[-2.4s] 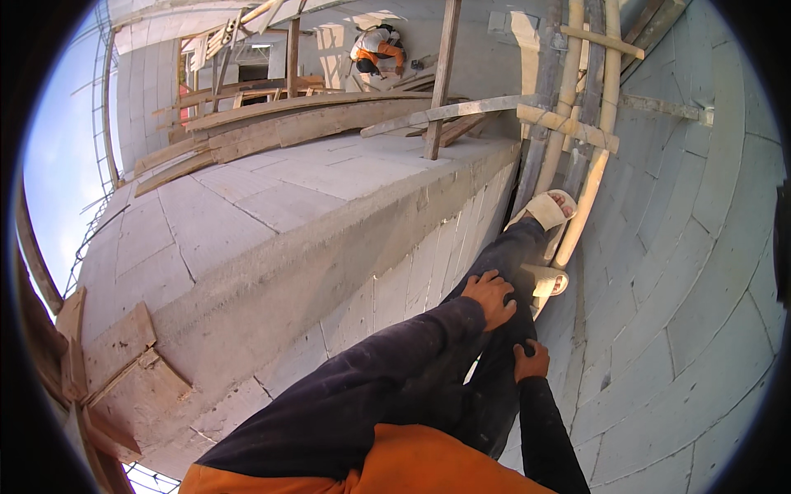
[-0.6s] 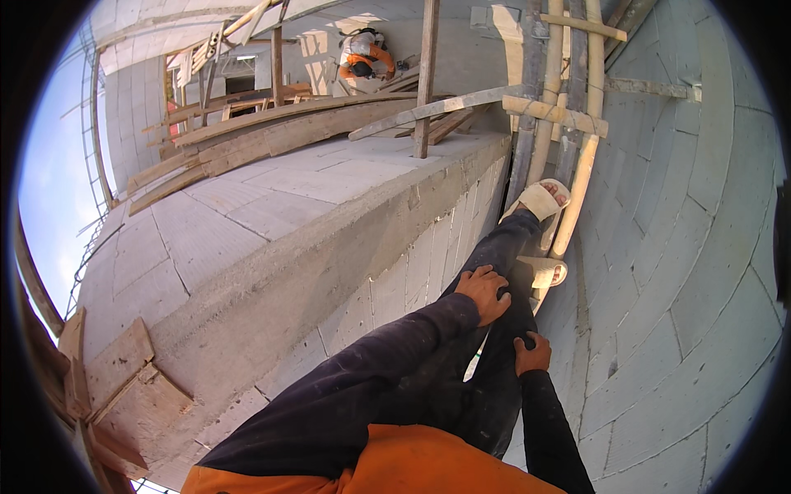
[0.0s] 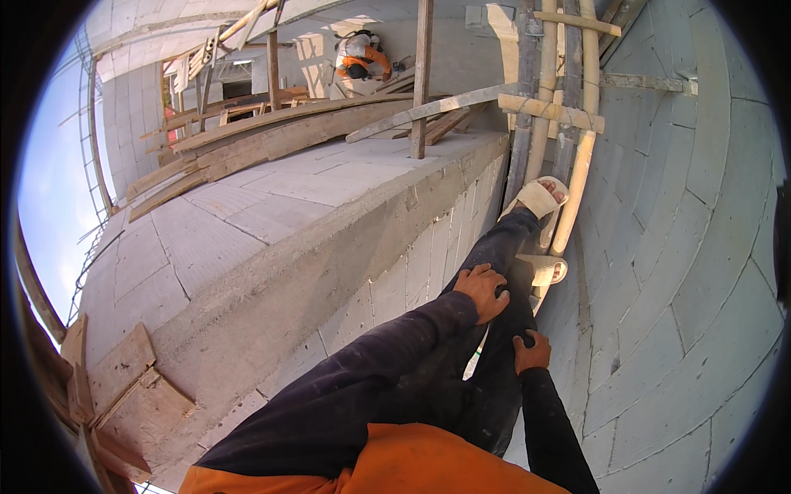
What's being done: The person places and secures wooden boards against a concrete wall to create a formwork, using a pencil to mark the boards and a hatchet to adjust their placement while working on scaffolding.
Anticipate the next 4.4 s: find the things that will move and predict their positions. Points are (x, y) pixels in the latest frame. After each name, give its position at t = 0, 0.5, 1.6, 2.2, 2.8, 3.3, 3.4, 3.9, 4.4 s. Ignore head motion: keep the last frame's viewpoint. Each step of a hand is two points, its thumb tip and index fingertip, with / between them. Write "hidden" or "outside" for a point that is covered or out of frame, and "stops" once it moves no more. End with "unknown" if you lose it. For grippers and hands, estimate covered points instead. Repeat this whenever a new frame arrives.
left hand: (504, 296)/(500, 282) (504, 296)/(500, 282) (502, 293)/(498, 280) (503, 292)/(498, 280) (501, 291)/(496, 280) (501, 293)/(497, 281) (501, 293)/(497, 280) (498, 273)/(496, 261) (508, 216)/(507, 222)
right hand: (517, 339)/(529, 332) (517, 339)/(529, 332) (517, 337)/(529, 330) (515, 337)/(527, 330) (514, 337)/(526, 329) (515, 337)/(528, 330) (515, 337)/(527, 330) (509, 335)/(521, 328) (500, 349)/(522, 337)

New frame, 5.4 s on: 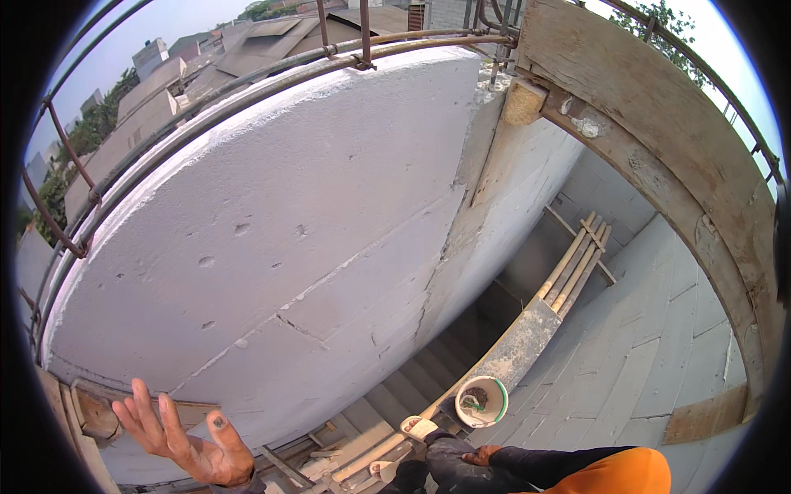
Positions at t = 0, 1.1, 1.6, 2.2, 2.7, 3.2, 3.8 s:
right hand: (459, 454)/(475, 456) (447, 419)/(449, 412) (151, 251)/(124, 213) (95, 298)/(74, 295) (87, 316)/(73, 298) (84, 292)/(78, 277) (105, 234)/(101, 232)

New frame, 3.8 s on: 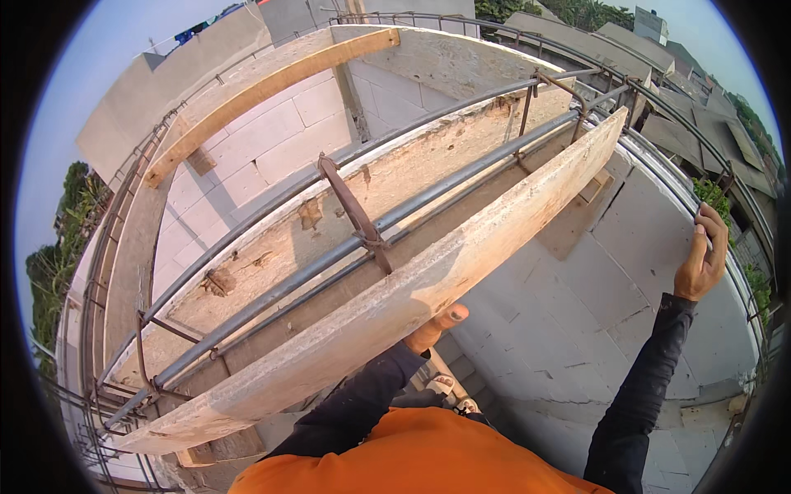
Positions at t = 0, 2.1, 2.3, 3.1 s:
left hand: (462, 316)/(453, 272) (407, 403)/(400, 406) (411, 401)/(399, 404) (407, 394)/(401, 392)

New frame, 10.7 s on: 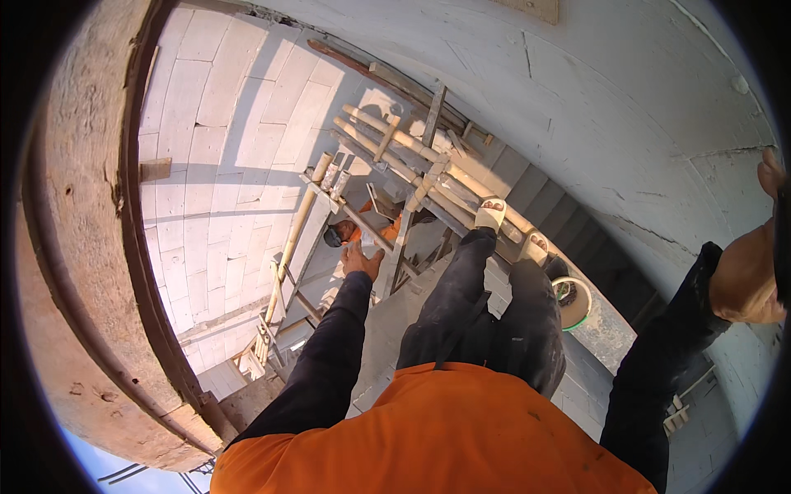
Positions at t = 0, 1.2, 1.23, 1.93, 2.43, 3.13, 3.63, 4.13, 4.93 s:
plywood formwork board with wooden batten: (371, 232) (382, 238) (387, 236) (542, 233) (628, 256) (702, 451) (741, 397) hidden hidden
left hand: (381, 253)/(357, 241) (320, 250)/(324, 238) (320, 251)/(325, 238) (351, 202)/(371, 170) (403, 148)/(429, 140) (451, 210)/(532, 140) (439, 89)/(566, 55) unknown

